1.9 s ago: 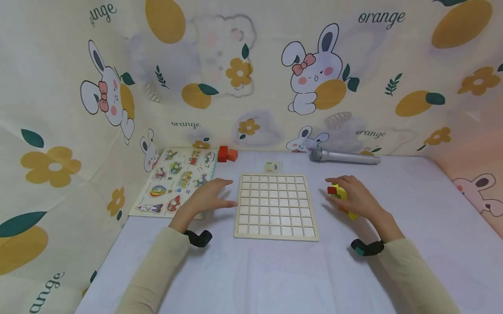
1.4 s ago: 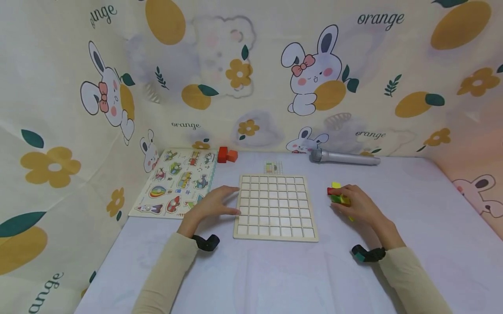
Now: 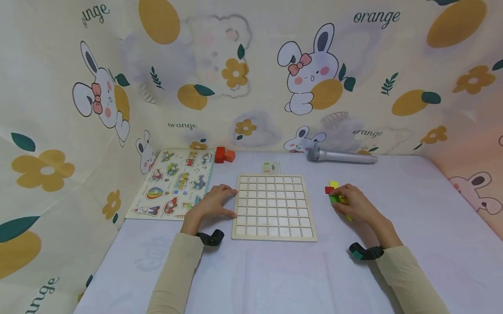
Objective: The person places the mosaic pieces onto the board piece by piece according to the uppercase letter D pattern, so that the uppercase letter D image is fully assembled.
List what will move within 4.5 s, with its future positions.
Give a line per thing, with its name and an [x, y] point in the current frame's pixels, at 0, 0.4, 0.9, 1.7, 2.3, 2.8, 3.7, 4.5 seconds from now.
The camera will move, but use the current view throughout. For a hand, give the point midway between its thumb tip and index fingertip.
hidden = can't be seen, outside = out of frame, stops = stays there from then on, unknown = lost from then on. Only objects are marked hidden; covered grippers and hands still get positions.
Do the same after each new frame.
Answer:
light green square tile: [334, 199] [327, 197] [287, 190] [254, 186] stops
right hand: [336, 201] [330, 197] [290, 191] [256, 185] [254, 185] [254, 186] [294, 182] [348, 188]

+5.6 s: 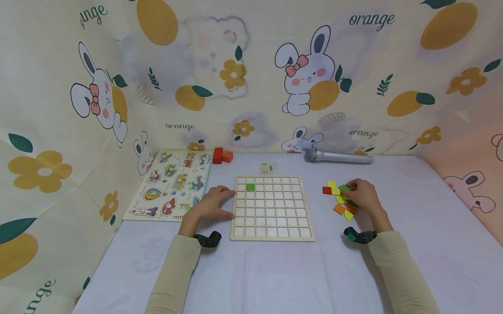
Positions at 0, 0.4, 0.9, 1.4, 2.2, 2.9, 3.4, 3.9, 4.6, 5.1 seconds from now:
light green square tile: [343, 188] [331, 182] [289, 181] [263, 187] stops
yellow quarter-circle tile: [332, 184] [332, 184] [332, 184] [332, 184] [332, 184] [332, 184] [332, 184] [332, 184] [323, 181] [294, 184]
right hand: [350, 189] [335, 182] [293, 181] [268, 188] [264, 188] [284, 181] [320, 178] [333, 181] [326, 181] [296, 183]

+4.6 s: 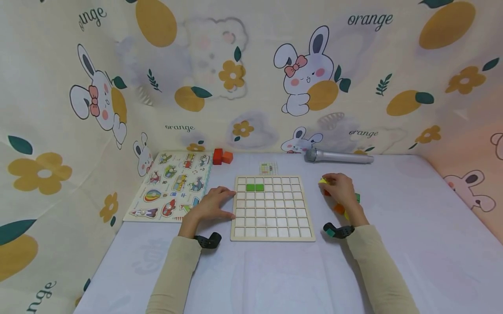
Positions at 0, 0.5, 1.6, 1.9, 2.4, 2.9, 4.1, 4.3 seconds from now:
yellow quarter-circle tile: [323, 181] [294, 184] [269, 188] stops
right hand: [326, 181] [296, 183] [273, 188] [273, 188] [273, 188] [277, 187] [354, 185] [360, 187]

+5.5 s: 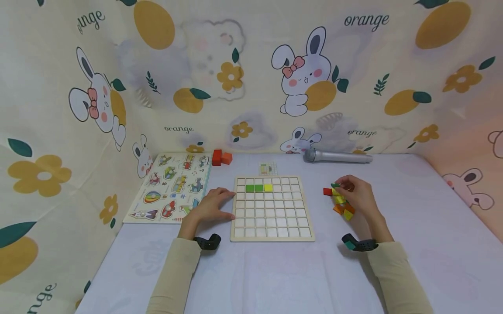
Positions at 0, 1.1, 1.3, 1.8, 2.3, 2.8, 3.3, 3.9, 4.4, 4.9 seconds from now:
dark green quarter-circle tile: [336, 185] [279, 194] stops
red square tile: [327, 192] [327, 192] [327, 192] [327, 192] [327, 192] [327, 192] [327, 191] [299, 193] [281, 203] [279, 203]
right hand: [341, 186] [281, 195] [281, 197] [280, 195] [289, 191] [320, 187] [329, 192] [302, 193] [285, 204] [284, 205]

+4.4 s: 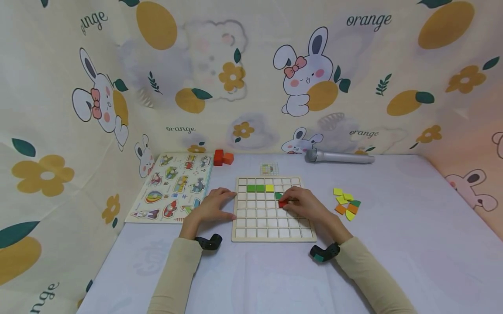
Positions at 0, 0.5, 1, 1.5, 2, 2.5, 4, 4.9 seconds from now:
dark green quarter-circle tile: [355, 203] [355, 203] [355, 203] [355, 203] [355, 203] [355, 203] [288, 212] [281, 214]
right hand: [286, 204] [286, 205] [291, 201] [327, 196] [358, 197] [361, 204] [293, 213] [287, 215]

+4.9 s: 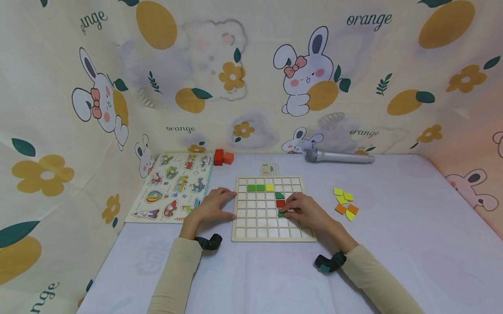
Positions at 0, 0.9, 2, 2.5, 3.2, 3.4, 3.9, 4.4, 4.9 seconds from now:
yellow quarter-circle tile: [350, 215] [350, 215] [350, 215] [349, 217] [353, 214] [352, 214] [306, 211] [273, 224] [272, 223]
right hand: [287, 215] [306, 199] [351, 196] [353, 212] [356, 215] [356, 215] [310, 213] [278, 225] [277, 226]

